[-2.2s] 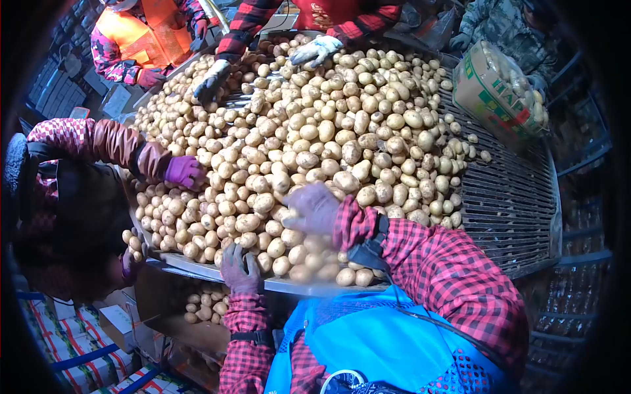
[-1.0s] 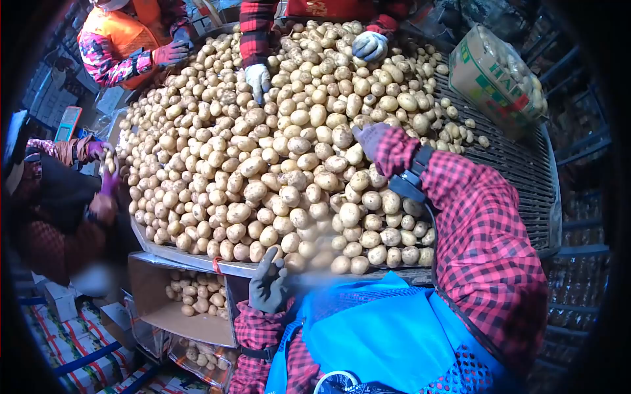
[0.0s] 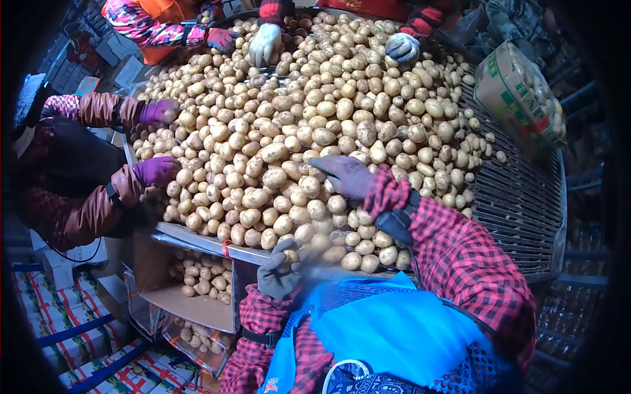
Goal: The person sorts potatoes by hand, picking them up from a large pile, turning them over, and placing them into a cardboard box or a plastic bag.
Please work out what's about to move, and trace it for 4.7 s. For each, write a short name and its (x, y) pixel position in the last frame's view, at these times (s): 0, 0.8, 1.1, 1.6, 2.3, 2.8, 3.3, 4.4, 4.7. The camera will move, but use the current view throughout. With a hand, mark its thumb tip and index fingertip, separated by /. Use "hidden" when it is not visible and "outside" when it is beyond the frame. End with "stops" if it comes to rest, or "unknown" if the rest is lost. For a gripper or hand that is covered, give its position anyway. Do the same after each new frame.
brownish potato: hidden (273, 232) (232, 273) outside (150, 346) hidden hidden hidden hidden
small potato: (291, 257) (276, 250) hidden hidden hidden hidden hidden hidden hidden
left hand: (280, 260)/(288, 241) (265, 254)/(280, 232) (234, 273)/(243, 266) outside (148, 362)/(147, 345) (240, 242)/(231, 228) (256, 227)/(243, 212) stops
right hand: (331, 176)/(317, 155) (284, 236)/(277, 224) (276, 268)/(263, 248) (276, 265)/(264, 253) (277, 269)/(266, 257) (303, 217)/(295, 196) (265, 99)/(282, 78) (265, 118)/(279, 99) (270, 189)/(269, 171)

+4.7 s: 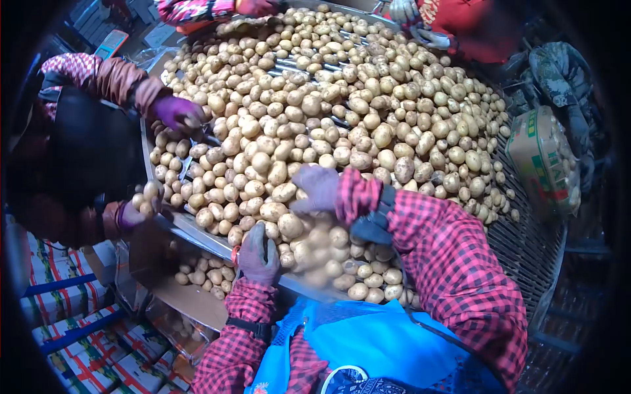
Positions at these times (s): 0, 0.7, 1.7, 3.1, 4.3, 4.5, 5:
small blemished potato: hidden hidden (282, 269) (287, 269) (265, 296) (272, 295) (167, 319)
left hand: (270, 243)/(261, 225) (258, 244)/(250, 225) (271, 258)/(289, 249) (300, 277)/(291, 249) (245, 282)/(279, 265) (259, 281)/(273, 273) (146, 319)/(156, 309)
right hand: (297, 206)/(298, 185) (284, 140)/(289, 130) (345, 232)/(348, 207) (349, 163)/(338, 147) (276, 292)/(258, 266) (272, 305)/(248, 268) (289, 277)/(274, 254)

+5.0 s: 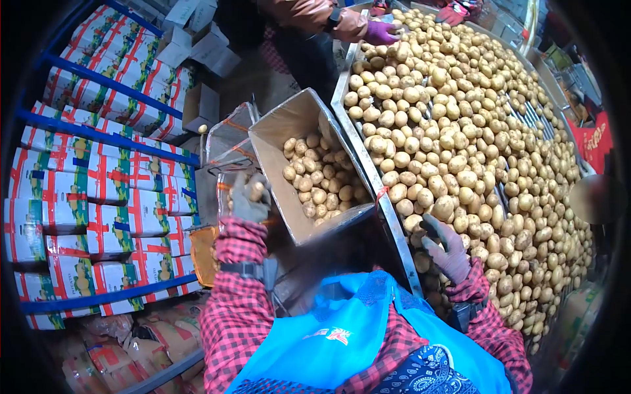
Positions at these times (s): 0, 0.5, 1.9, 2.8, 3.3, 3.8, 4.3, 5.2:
smooth yellow potato: hidden hidden hidden hidden hidden hidden (451, 231) (326, 195)
round scarred potato: hidden hidden hidden hidden hidden hidden (462, 266) (420, 236)
left hand: (236, 175)/(255, 175) (228, 282)/(230, 282) (415, 214)/(424, 202) (414, 214)/(423, 201) (415, 216)/(424, 202) (415, 216)/(421, 205) (422, 217)/(438, 210) (323, 179)/(328, 170)
right hand: (425, 243)/(428, 217) (437, 241)/(436, 220) (509, 151)/(525, 158) (517, 227)/(529, 229) (512, 220)/(522, 206) (492, 221)/(511, 208) (462, 238)/(454, 219) (435, 214)/(410, 214)

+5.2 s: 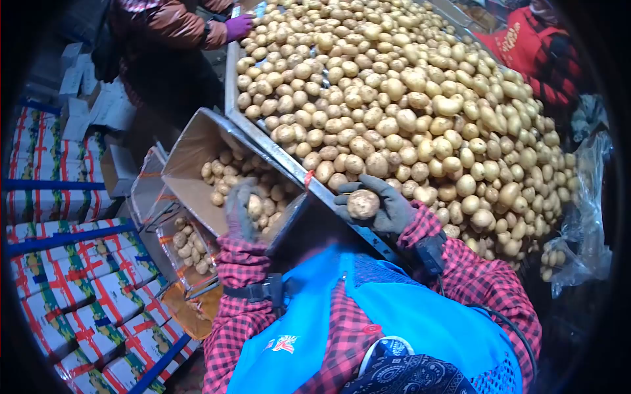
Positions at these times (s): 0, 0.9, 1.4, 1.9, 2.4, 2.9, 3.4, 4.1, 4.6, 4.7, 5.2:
round scarred potato: (363, 204) (179, 271) hidden hidden hidden hidden hidden hidden hidden hidden hidden
round yellow potato: hidden hidden hidden hidden hidden (397, 87) (356, 197) (347, 214) hidden hidden hidden
left hand: (244, 193)/(246, 181) (159, 266)/(160, 255) (177, 234)/(165, 228) (333, 170)/(335, 159) (333, 171)/(334, 158) (331, 196)/(331, 183) (343, 211)/(349, 184) (358, 225)/(344, 193) (241, 211)/(227, 201) (265, 208)/(253, 195) (342, 200)/(377, 194)
right hand: (368, 176)/(343, 187) (362, 179)/(334, 190) (380, 189)/(359, 188) (514, 176)/(526, 169) (428, 104)/(440, 72) (390, 93)/(404, 79) (377, 179)/(361, 173) (356, 202)/(343, 192) (395, 171)/(400, 140) (382, 172)/(384, 144) (375, 240)/(368, 194)

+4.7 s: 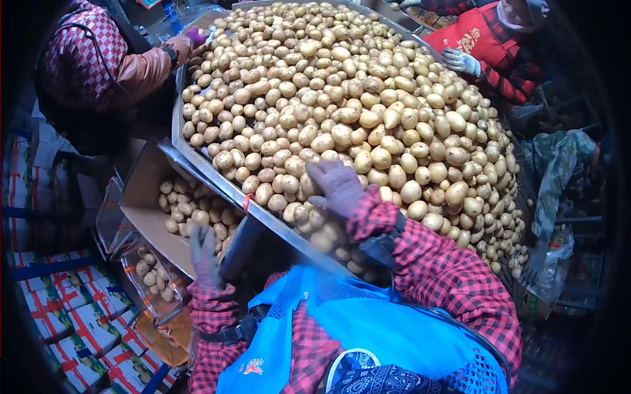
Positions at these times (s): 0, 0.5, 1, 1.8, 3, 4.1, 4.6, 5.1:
tan potato: hidden (289, 233) (184, 215) hidden hidden hidden hidden hidden
left hand: (209, 234)/(199, 222) (268, 222)/(305, 213) (189, 224)/(197, 207) (238, 218)/(241, 206) (189, 213)/(187, 201) (267, 173)/(267, 158) (254, 165)/(255, 154) (255, 181)/(266, 172)
right hand: (316, 190)/(315, 161) (306, 258)/(292, 215) (373, 181)/(371, 162) (368, 171)/(379, 142) (365, 180)/(357, 169) (258, 134)/(264, 107) (346, 102)/(346, 83) (309, 119)/(312, 103)

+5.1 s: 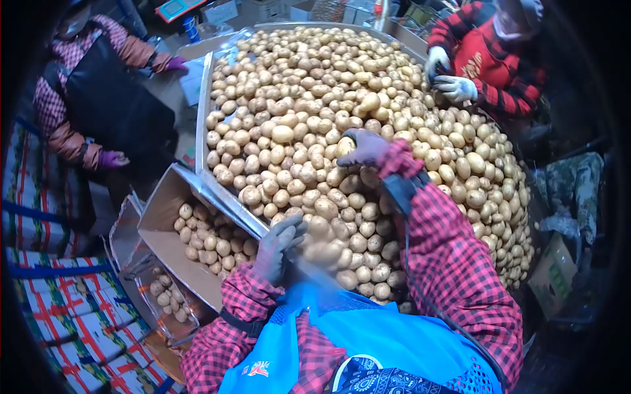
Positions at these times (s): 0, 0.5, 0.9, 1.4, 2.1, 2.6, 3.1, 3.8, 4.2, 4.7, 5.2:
large oval potato: (346, 148) (252, 240) (207, 259) hidden hidden hidden hidden hidden hidden hidden hidden
pear-shaped potato: hidden hidden hidden hidden hidden (329, 190) (300, 210) (256, 274) (245, 274) (234, 273) (198, 294)
small oblong potato: hidden hidden hidden hidden hidden hidden (211, 235) (241, 247) hidden hidden hidden
left hand: (289, 226)/(298, 215) (240, 244)/(255, 227) (226, 266)/(181, 246) (225, 254)/(215, 237) (257, 236)/(252, 222) (257, 179)/(249, 158) (200, 229)/(205, 211) (258, 251)/(245, 232) (226, 255)/(222, 245) (219, 263)/(231, 257) (180, 292)/(189, 282)
right hand: (342, 163)/(343, 144) (265, 258)/(251, 208) (271, 143)/(271, 122) (286, 150)/(275, 136) (353, 123)/(354, 105) (347, 168)/(317, 171) (325, 190)/(296, 195) (301, 234)/(279, 235) (314, 245)/(297, 251) stops

